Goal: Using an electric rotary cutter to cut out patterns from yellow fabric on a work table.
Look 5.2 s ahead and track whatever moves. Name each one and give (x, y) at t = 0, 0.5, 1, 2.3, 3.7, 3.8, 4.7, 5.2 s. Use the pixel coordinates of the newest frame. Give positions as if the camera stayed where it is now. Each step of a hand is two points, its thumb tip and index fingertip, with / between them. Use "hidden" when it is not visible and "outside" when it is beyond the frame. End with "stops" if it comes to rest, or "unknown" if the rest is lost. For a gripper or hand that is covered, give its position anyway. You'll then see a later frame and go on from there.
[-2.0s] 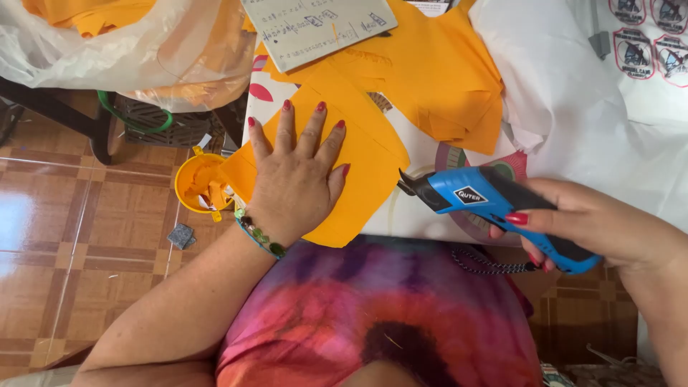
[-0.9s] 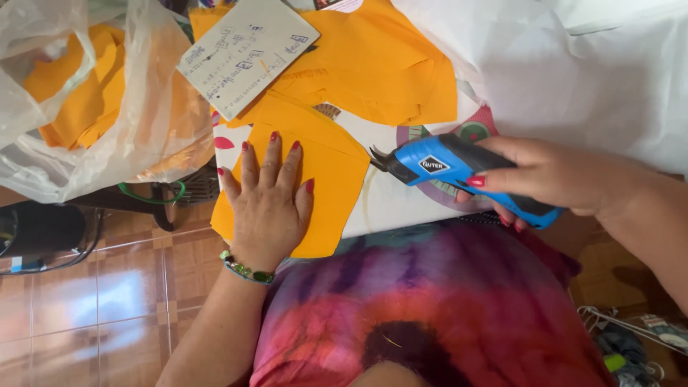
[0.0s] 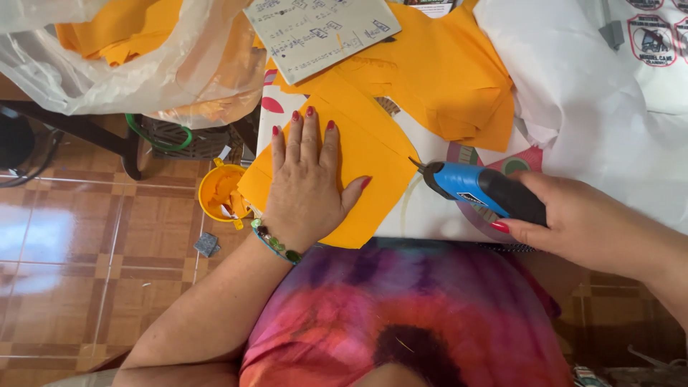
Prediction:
blue and black electric cutter: (484, 191) (483, 191) (481, 189) (474, 186) (464, 181) (463, 181) (457, 177) (454, 174)
left hand: (370, 178)/(332, 124) (373, 180)/(325, 122) (373, 180)/(325, 122) (381, 203)/(402, 178) (382, 206)/(400, 178) (382, 210)/(391, 171) stops
right hand: (502, 228)/(494, 185) (504, 226)/(499, 193) (503, 225)/(495, 197) (495, 226)/(491, 191) (483, 219)/(484, 180) (483, 220)/(484, 180) (477, 216)/(477, 177) (472, 212)/(478, 175)

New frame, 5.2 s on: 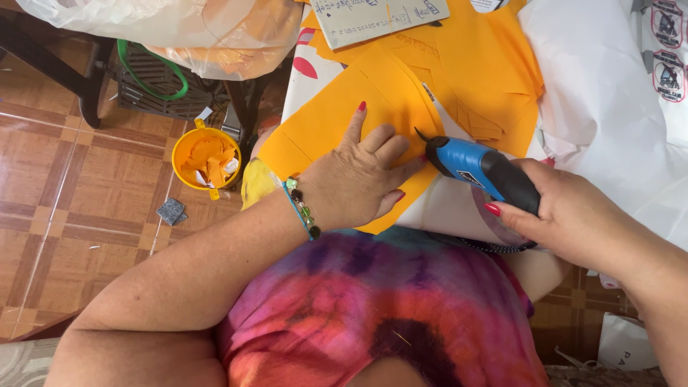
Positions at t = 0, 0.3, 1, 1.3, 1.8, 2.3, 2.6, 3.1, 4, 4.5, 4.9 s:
blue and black electric cutter: (480, 172) (491, 178) (482, 178) (481, 176) (478, 173) (474, 168) (470, 165) (464, 159) (453, 145) (446, 138) (441, 131)
left hand: (402, 199)/(422, 160) (404, 191)/(420, 168) (409, 195)/(427, 176) stops
right hand: (495, 212)/(502, 177) (504, 215)/(499, 184) (494, 215)/(498, 176) (492, 212)/(497, 173) (491, 210)/(494, 173) (484, 203)/(498, 183) (478, 198)/(492, 171) (471, 191)/(476, 158) (460, 176)/(470, 153) (454, 169)/(467, 147) (450, 163)/(460, 135)

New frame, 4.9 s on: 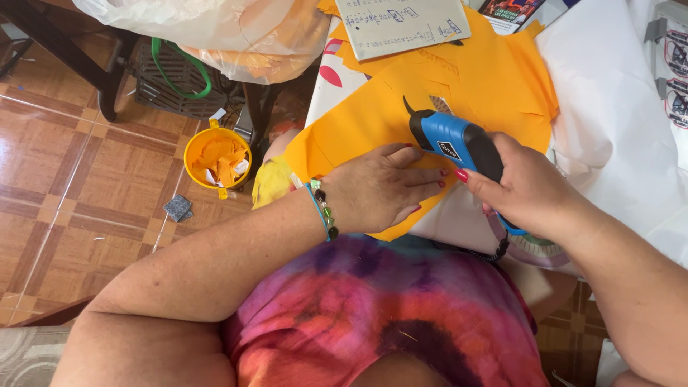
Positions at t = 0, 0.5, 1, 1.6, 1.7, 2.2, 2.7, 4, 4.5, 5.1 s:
blue and black electric cutter: (459, 145) (453, 136) (448, 128) (443, 118) (442, 116) (435, 107) (425, 99) (498, 110) stops
yellow fabric offcut strip: hidden hidden hidden hidden hidden hidden hidden (444, 153) (445, 139) (434, 158)
left hand: (423, 203)/(444, 185) (424, 203)/(445, 184) (417, 202)/(441, 184) (405, 198)/(438, 184) (406, 198)/(438, 183) (411, 195)/(436, 182) (405, 197)/(436, 185) (423, 202)/(443, 183) (424, 199)/(456, 127) (400, 164)/(439, 128)
right hand: (467, 176)/(477, 150) (457, 166)/(468, 145) (454, 161)/(464, 132) (448, 145)/(460, 123) (447, 143)/(456, 123) (442, 136)/(451, 114) (434, 125)/(444, 105) (449, 118)/(455, 115) (458, 173)/(451, 157) (428, 211)/(438, 179)

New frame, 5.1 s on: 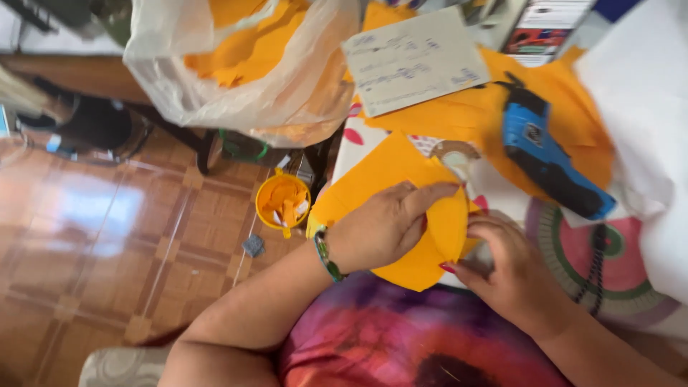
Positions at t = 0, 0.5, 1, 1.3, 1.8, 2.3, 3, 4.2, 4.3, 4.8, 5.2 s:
blue and black electric cutter: (542, 154) (542, 154) (542, 154) (542, 154) (542, 154) (542, 154) (542, 154) (525, 151) (529, 148) (574, 199) (600, 299)
yellow fabric pattern piece: (391, 212) (391, 212) (391, 212) (391, 212) (391, 212) (391, 217) (405, 188) (430, 212) (430, 221) stops
yellow fabric offcut strip: (448, 213) (271, 201) (277, 199) hidden hidden hidden hidden hidden hidden hidden hidden
left hand: (416, 218)/(449, 184) (264, 202)/(261, 188) (271, 199)/(262, 194) (260, 186)/(263, 184) (408, 252)/(408, 218) (411, 247)/(410, 219) (392, 226)/(405, 216) (436, 225)/(429, 187) (437, 225)/(423, 177) (434, 233)/(423, 174) (440, 249)/(429, 190)
right hand: (454, 262)/(461, 229) (441, 254)/(448, 227) (454, 254)/(459, 224) (436, 252)/(439, 225) (435, 261)/(437, 234) (359, 177)/(347, 156) (440, 176)/(462, 166) (529, 185)/(553, 133) (533, 184)/(554, 135) (580, 245)/(592, 203) (634, 358)/(624, 304)

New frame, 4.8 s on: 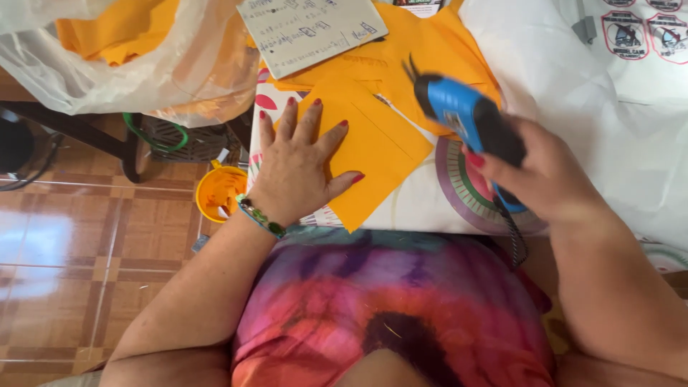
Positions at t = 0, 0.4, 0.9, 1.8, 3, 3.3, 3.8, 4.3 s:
blue and black electric cutter: (475, 127) (508, 210) (511, 217) (512, 221) (503, 211) (500, 209) stops
left hand: (361, 177)/(344, 124) (368, 190)/(351, 138) (369, 191)/(351, 137) (370, 192)/(352, 138) (369, 190)/(352, 139) (369, 191)/(351, 139) (369, 190)/(350, 140) (370, 194)/(343, 140)
right hand: (479, 160)/(487, 125) (533, 248)/(524, 208) (536, 253)/(526, 213) (537, 258)/(528, 217) (525, 248)/(519, 211) (519, 248)/(514, 210) (513, 248)/(507, 214) (512, 247)/(513, 229)

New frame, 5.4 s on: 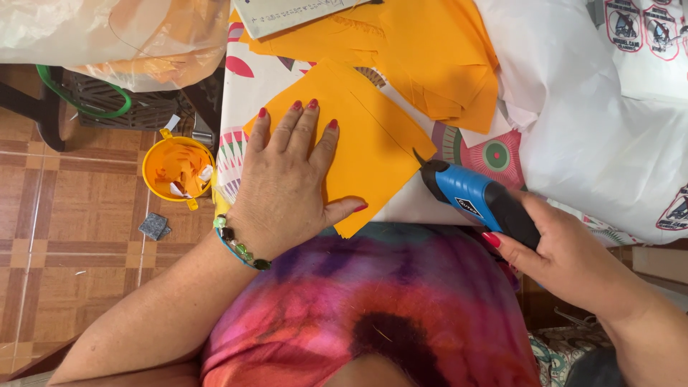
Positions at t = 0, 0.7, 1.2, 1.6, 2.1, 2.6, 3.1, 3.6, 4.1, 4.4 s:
blue and black electric cutter: (480, 201) (476, 192) (472, 186) (472, 184) (464, 176) (453, 162) (440, 145) (422, 123) (399, 97) (385, 85)
right hand: (495, 240)/(491, 198) (492, 230)/(485, 180) (489, 226)/(480, 178) (489, 225)/(483, 174) (478, 215)/(476, 183) (468, 201)/(465, 162) (454, 182)/(452, 144) (435, 158)/(434, 128) (411, 130)/(413, 103) (397, 117)/(403, 95)

